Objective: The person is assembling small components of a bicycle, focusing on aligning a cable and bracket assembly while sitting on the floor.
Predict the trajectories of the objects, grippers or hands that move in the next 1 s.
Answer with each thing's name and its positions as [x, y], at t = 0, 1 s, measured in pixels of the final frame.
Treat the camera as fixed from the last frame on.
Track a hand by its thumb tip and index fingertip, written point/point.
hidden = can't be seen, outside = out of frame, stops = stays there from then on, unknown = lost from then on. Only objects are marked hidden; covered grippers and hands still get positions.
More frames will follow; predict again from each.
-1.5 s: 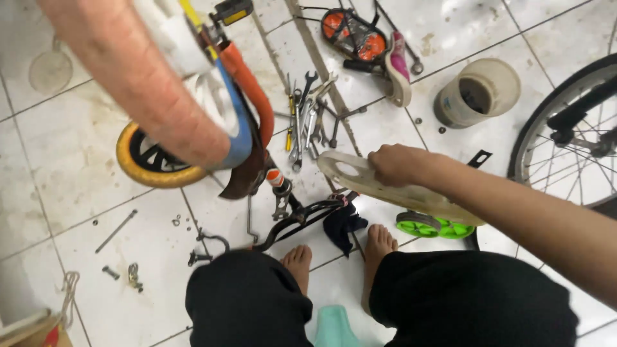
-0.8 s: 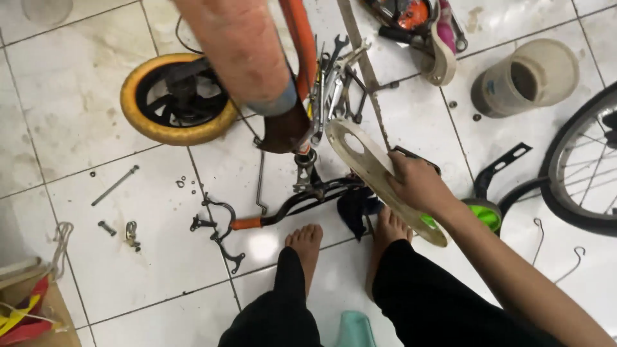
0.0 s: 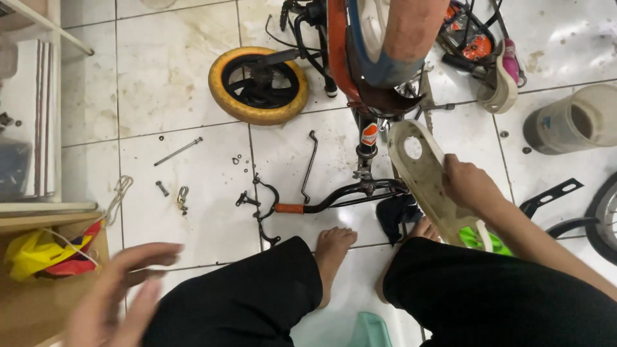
left hand: [348, 240]/[354, 234] outside
right hand: [445, 175]/[448, 160] [490, 191]/[439, 180]

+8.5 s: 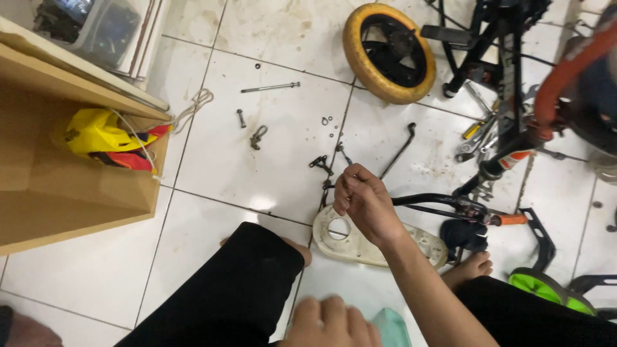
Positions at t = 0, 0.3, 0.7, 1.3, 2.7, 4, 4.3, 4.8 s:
small metal bolt: [345, 156] [393, 202] [531, 334] outside outside [533, 307] [524, 278] [504, 256]
left hand: [336, 314]/[343, 325] [425, 301]/[406, 271] outside outside outside [537, 322]/[552, 315] [547, 301]/[534, 288] [508, 271]/[504, 254]
right hand: [349, 181]/[348, 181] [442, 245]/[440, 239] [519, 324]/[509, 303] [599, 333]/[574, 317] outside/[552, 329] [516, 303]/[508, 284] [506, 281]/[502, 265] [499, 265]/[497, 251]

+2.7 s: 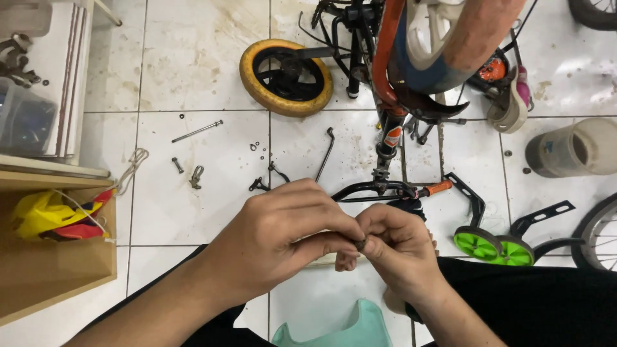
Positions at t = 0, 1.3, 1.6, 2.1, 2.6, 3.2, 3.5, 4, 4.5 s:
cream plastic chain guard: [326, 258] [326, 258] [326, 258] [326, 258] [326, 258] [337, 246] [345, 241] [403, 237] [480, 188]
small metal bolt: [361, 245] [351, 227] [353, 210] [346, 201] hidden hidden hidden hidden hidden
left hand: [347, 252]/[354, 240] [337, 231]/[345, 224] [353, 218]/[349, 213] [340, 208]/[340, 198] [284, 236]/[282, 230] [291, 230]/[288, 223] [310, 211]/[310, 208] [368, 204]/[372, 206] [384, 172]/[380, 177]
right hand: [364, 243]/[354, 235] [352, 231]/[348, 219] [351, 219]/[349, 208] [351, 210]/[349, 200] [340, 195]/[336, 199] [357, 222]/[356, 222] [348, 214]/[350, 212] [391, 206]/[390, 206] [471, 159]/[470, 158]

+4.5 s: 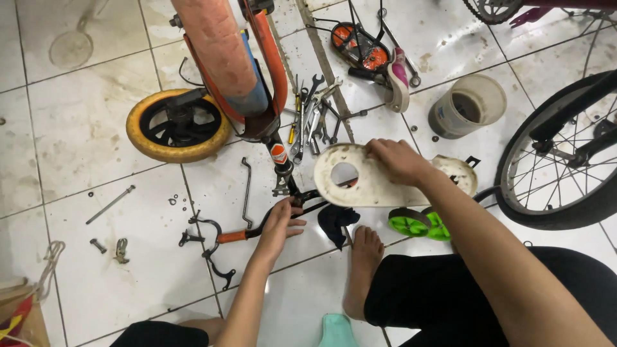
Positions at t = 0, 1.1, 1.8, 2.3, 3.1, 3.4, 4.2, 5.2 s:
cream plastic chain guard: [390, 178] [420, 164] [402, 161] stops
left hand: [286, 201]/[293, 201] [282, 233]/[282, 230] [254, 230]/[250, 219] [206, 261]/[200, 259] [179, 248]/[182, 247] [178, 248]/[179, 246] [184, 247]/[182, 250] [180, 243]/[164, 241]
right hand: [369, 156]/[370, 154] [400, 148]/[406, 141] [274, 207]/[291, 177] [224, 256]/[210, 251] [189, 216]/[192, 206] [197, 220]/[198, 215] [191, 226]/[191, 224] [184, 233]/[186, 240]

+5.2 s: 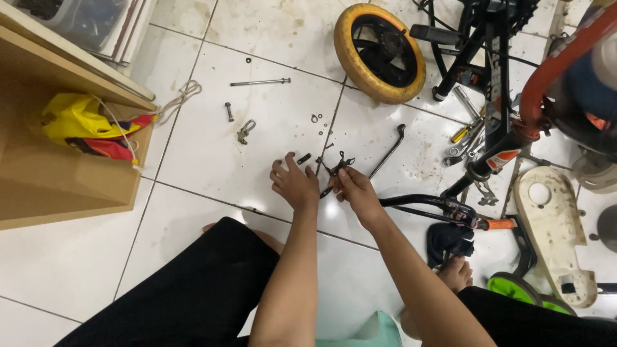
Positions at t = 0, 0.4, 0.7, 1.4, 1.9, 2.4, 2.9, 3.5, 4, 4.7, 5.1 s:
dark metal bracket with eyelet tabs: [340, 167] [344, 165] [374, 155] [507, 215] [521, 217] [506, 232] [499, 229] [506, 226] [491, 233] [478, 242] [489, 229]
small curved metal clamp strip: [304, 159] [302, 161] [319, 123] [492, 229] [507, 225] [515, 232] [502, 226] [507, 235] [492, 246] [485, 258] [480, 244]
left hand: [307, 168]/[294, 157] [301, 167]/[296, 168] [315, 128]/[316, 127] [560, 267]/[575, 236] [569, 266]/[602, 255] [575, 294]/[600, 303] [560, 283]/[564, 294] [560, 286]/[592, 254] [544, 273]/[576, 265] [534, 275]/[582, 279] [512, 278]/[544, 260]
right hand: [342, 169]/[330, 174] [348, 170]/[333, 178] [383, 161]/[359, 169] [548, 254]/[513, 256] [575, 253]/[535, 240] [556, 267]/[521, 244] [544, 265]/[512, 257] [523, 261]/[550, 263] [518, 275]/[541, 257] [521, 285]/[542, 267] [532, 278]/[543, 256]

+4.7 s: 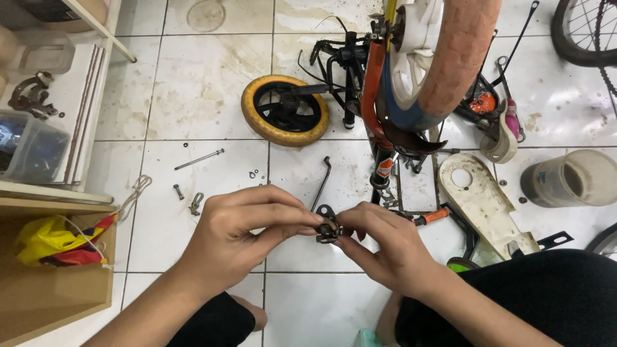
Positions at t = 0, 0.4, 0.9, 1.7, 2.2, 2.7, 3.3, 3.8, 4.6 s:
dark metal bracket with eyelet tabs: [328, 224] [331, 212] [330, 210] [335, 217] [346, 209] [361, 207] [351, 197] stops
small curved metal clamp strip: [325, 233] [327, 225] [324, 223] [317, 232] [328, 228] [331, 231] [334, 219] [337, 221] [339, 223]
left hand: [304, 231]/[319, 223] [304, 238]/[314, 219] [315, 239]/[313, 200] [308, 240]/[317, 223] [318, 243]/[320, 227] [330, 252]/[314, 239] [326, 237]/[322, 232] [328, 232]/[326, 227] [327, 235]/[323, 222]
right hand: [339, 243]/[337, 226] [339, 236]/[338, 219] [338, 232]/[335, 215] [346, 220]/[325, 226] [353, 221]/[340, 208] [362, 220]/[355, 207] [348, 215]/[339, 205] [351, 209]/[350, 216] [354, 207]/[352, 208]

